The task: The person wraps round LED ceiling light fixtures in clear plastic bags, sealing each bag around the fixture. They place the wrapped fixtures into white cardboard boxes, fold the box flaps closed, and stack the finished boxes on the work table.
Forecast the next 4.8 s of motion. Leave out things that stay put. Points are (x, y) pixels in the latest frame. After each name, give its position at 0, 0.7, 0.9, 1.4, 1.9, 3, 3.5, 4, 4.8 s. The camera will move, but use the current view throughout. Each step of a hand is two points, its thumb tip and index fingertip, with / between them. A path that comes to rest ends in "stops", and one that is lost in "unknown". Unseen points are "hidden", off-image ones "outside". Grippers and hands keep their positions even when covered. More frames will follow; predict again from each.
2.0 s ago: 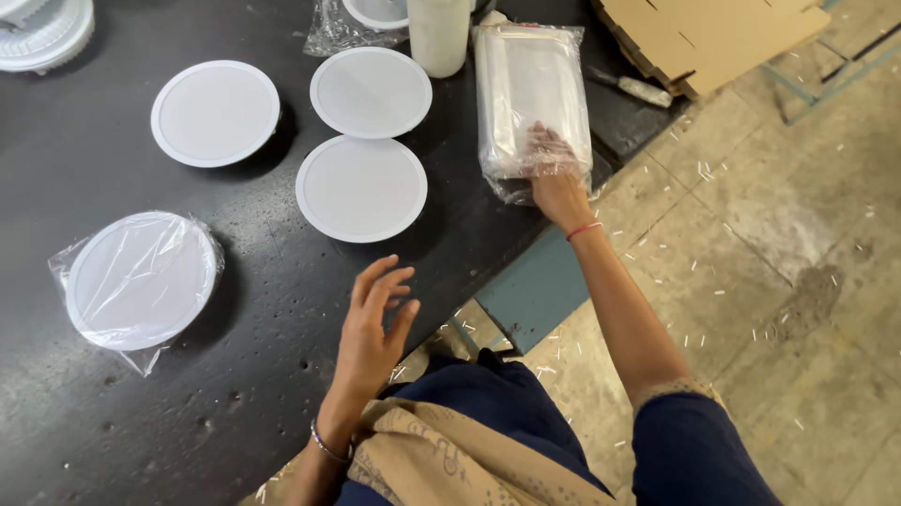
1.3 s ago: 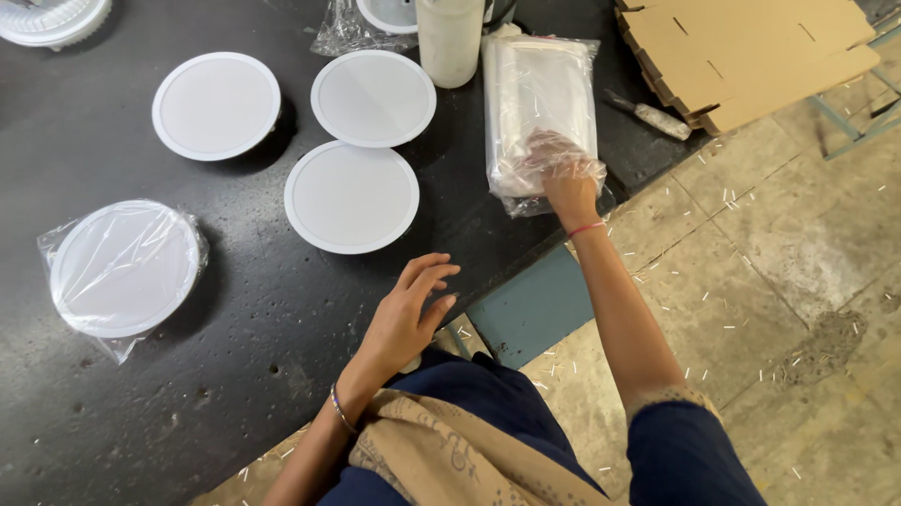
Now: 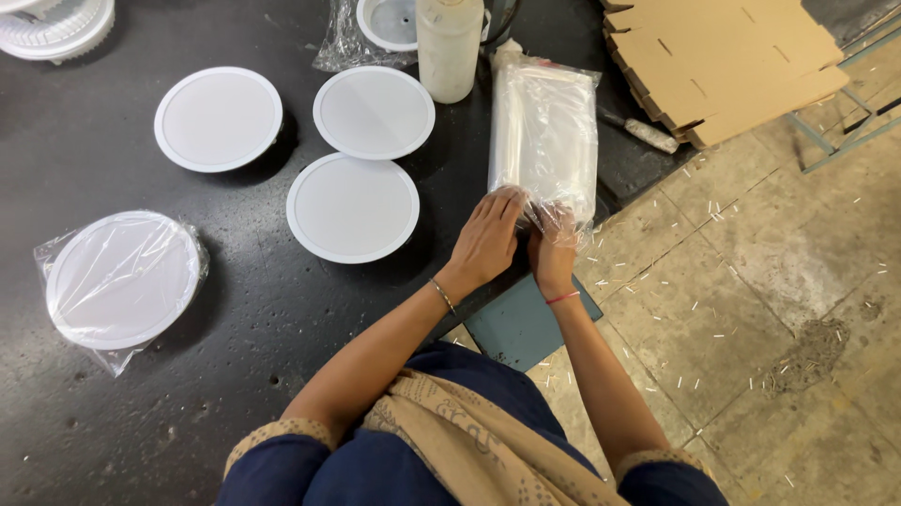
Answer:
clear plastic bag: hidden hidden hidden hidden hidden (557, 258) (631, 355) (733, 457) (519, 398)
left hand: (510, 231)/(521, 192) (510, 231)/(526, 193) (518, 233)/(528, 194) (515, 230)/(522, 223) (535, 248)/(525, 231) (521, 212)/(538, 192) (518, 200)/(527, 191) (571, 228)/(540, 195) (519, 394)/(505, 327)
right hand: (539, 221)/(538, 204) (543, 226)/(540, 218) (537, 222)/(538, 223) (542, 247)/(541, 239) (554, 238)/(555, 239) (598, 324)/(597, 331) (799, 447)/(784, 443) (790, 409)/(776, 405) (515, 329)/(511, 324)

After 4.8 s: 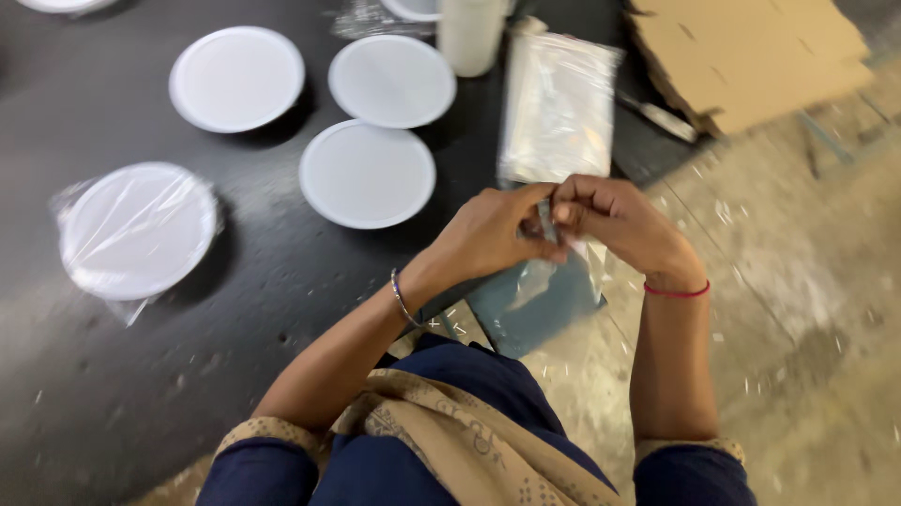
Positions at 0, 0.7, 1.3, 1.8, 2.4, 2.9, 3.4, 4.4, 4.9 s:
clear plastic bag: (560, 267) (9, 426) outside outside outside outside outside outside outside
left hand: (565, 251)/(553, 199) outside outside outside outside outside outside outside outside
right hand: (561, 205)/(553, 209) (30, 378)/(31, 363) outside outside outside outside outside outside outside

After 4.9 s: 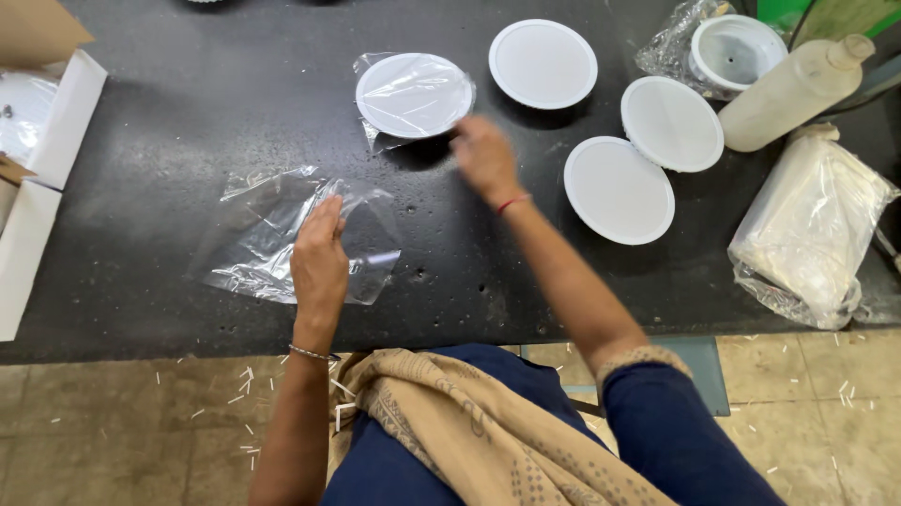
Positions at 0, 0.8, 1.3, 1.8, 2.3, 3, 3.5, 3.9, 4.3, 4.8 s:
round white LED fixture: (543, 65) (560, 115) (469, 238) (392, 239) (346, 230) (355, 239) (433, 295) (438, 293) (458, 281) (454, 282)
clear plastic bag: (298, 236) (307, 217) (337, 232) (315, 253) (281, 258) (269, 240) (380, 287) (389, 288) (436, 258) (439, 263)
left hand: (339, 221)/(339, 197) (365, 191)/(361, 173) (419, 215)/(407, 189) (416, 254)/(405, 217) (328, 325)/(271, 259) (282, 245)/(272, 218) (381, 257)/(385, 252) (398, 232)/(393, 221) (442, 217)/(423, 203) (467, 229)/(451, 224)
right hand: (455, 138)/(450, 120) (621, 77)/(612, 86) (511, 200)/(497, 206) (432, 249)/(423, 237) (374, 246)/(370, 222) (477, 170)/(455, 170) (431, 244)/(414, 231) (432, 249)/(418, 226) (444, 210)/(427, 200) (452, 214)/(428, 206)

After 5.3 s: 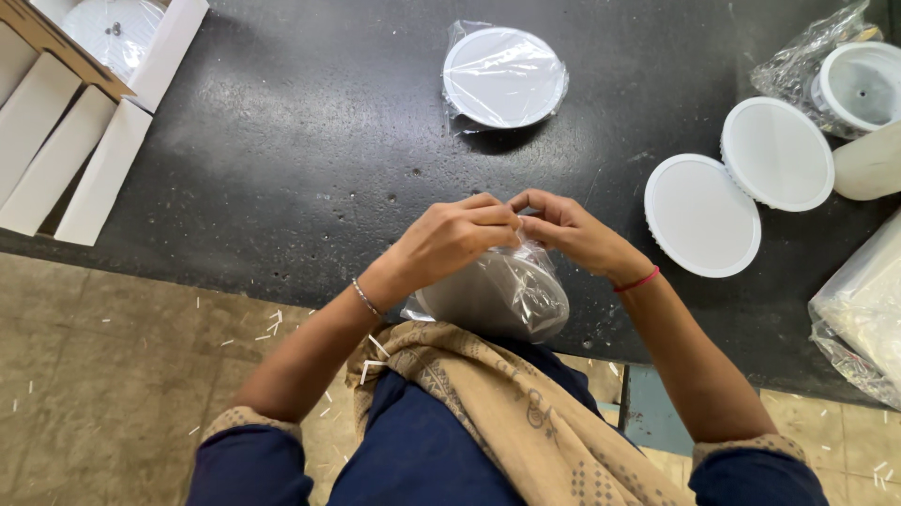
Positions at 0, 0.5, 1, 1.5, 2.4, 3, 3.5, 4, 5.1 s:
round white LED fixture: (493, 291) (487, 267) (467, 25) (463, 31) (638, 48) (651, 65) stops
plastic-wrapped round LED fixture: (504, 77) (504, 77) (504, 77) (470, 69) (625, 68) (648, 80) stops
clear plastic bag: (498, 287) (491, 264) (467, 24) (463, 25) (641, 43) (650, 62) stops
clear plastic bag: hidden hidden hidden hidden hidden (788, 351) (603, 251) (508, 243) (500, 224)
left hand: (498, 245)/(514, 240) (469, 218)/(492, 203) (380, 109)/(378, 103) (428, 34)/(419, 29) (633, 56)/(593, 42) (777, 346)/(837, 278) (568, 179)/(567, 176) (550, 174)/(552, 158) (430, 144)/(437, 155)
right hand: (522, 220)/(506, 218) (510, 223)/(502, 214) (506, 64)/(512, 34) (465, 107)/(462, 85) (865, 339)/outside (795, 321)/(800, 300) (676, 247)/(675, 234) (545, 173)/(545, 155) (602, 125)/(583, 152)

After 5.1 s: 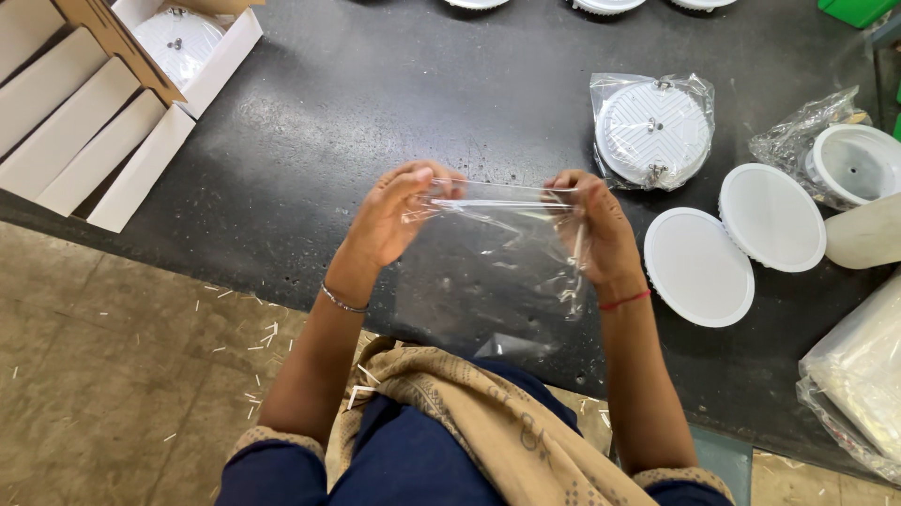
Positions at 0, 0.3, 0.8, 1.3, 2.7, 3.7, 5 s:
round white LED fixture: (698, 267) (698, 267) (698, 267) (698, 267) (698, 267) (686, 262) (531, 254)
clear plastic bag: (490, 264) (490, 247) (505, 187) (491, 198) (414, 190) (407, 183) (481, 216)
left hand: (428, 178)/(434, 189) (445, 146)/(449, 165) (520, 219)/(529, 229) (509, 296)/(514, 288) (348, 174)/(312, 136) (462, 201)/(459, 182) (559, 256)/(560, 230)
right hand: (599, 179)/(579, 202) (581, 180)/(584, 195) (551, 194)/(605, 135) (508, 176)/(549, 142) (458, 251)/(483, 197) (654, 290)/(671, 266) (596, 243)/(578, 238)

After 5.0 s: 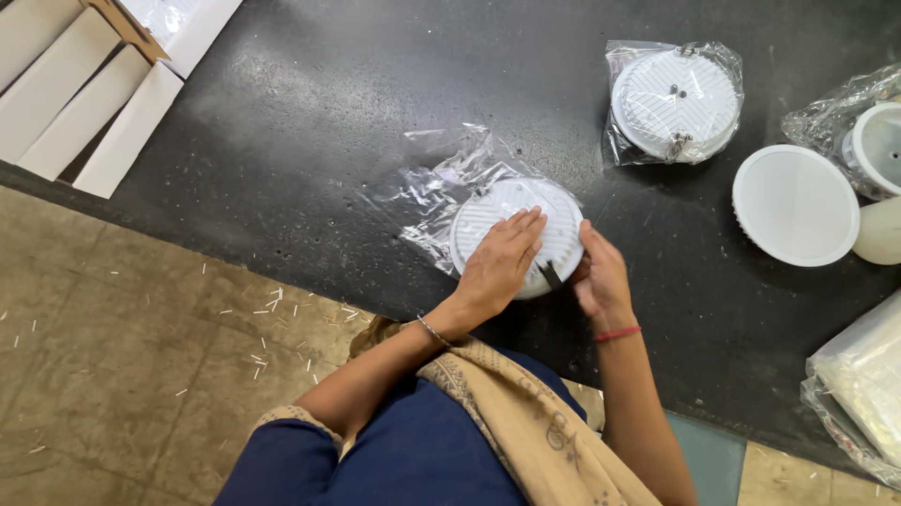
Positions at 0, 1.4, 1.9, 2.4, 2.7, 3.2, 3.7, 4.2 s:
round white LED fixture: (518, 238) (414, 177) (443, 239) (452, 282) (455, 286) (467, 287) (469, 292) (455, 287)
clear plastic bag: (458, 200) (431, 186) (460, 222) (465, 275) (465, 282) (477, 281) (479, 287) (462, 285)
left hand: (536, 245)/(541, 217) (428, 231)/(442, 195) (412, 204)/(423, 179) (447, 232)/(447, 224) (455, 220)/(454, 211) (472, 227)/(458, 210) (493, 244)/(476, 230) (462, 228)/(462, 226)
right hand: (582, 231)/(564, 224) (477, 189)/(478, 183) (532, 190)/(524, 179) (482, 244)/(469, 227) (472, 250)/(466, 232) (480, 228)/(475, 220) (486, 234)/(479, 233) (476, 232)/(470, 232)

